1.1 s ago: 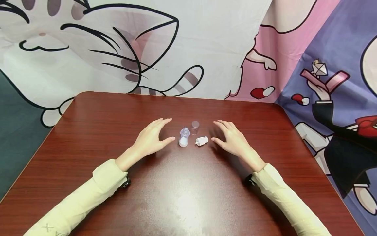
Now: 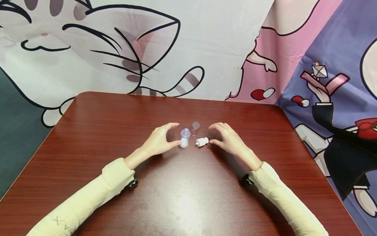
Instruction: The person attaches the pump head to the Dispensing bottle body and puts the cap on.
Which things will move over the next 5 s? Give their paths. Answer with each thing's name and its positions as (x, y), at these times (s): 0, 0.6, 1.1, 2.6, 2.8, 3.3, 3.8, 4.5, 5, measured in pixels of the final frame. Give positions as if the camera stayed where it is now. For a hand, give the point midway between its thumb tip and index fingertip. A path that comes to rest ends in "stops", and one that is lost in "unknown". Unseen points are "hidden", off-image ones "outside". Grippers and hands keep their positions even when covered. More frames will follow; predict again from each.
left hand: (179, 133) (180, 134) (182, 135) (187, 136) stops
right hand: (209, 135) (207, 137) (206, 140) (200, 141) stops

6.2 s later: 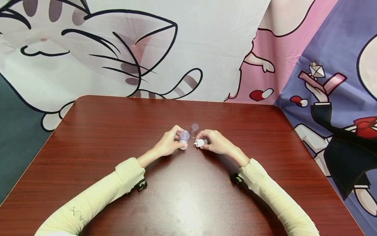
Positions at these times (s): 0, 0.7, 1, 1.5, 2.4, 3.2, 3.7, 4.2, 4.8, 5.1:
white pump head: (201, 142) (200, 142) (200, 141) (200, 140) (200, 137) (200, 133) (201, 133) (199, 132) stops
right hand: (198, 145) (198, 144) (197, 143) (197, 142) (197, 138) (198, 134) (198, 134) (196, 133) stops

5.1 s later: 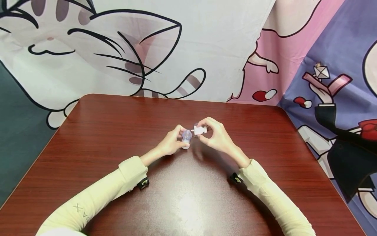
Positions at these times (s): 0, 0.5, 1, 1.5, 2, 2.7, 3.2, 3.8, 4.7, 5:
white pump head: (200, 130) (198, 131) (197, 131) (197, 130) (195, 130) (194, 129) (193, 130) (191, 130) stops
right hand: (197, 131) (195, 132) (195, 132) (194, 131) (193, 131) (193, 131) (192, 131) (190, 130) stops

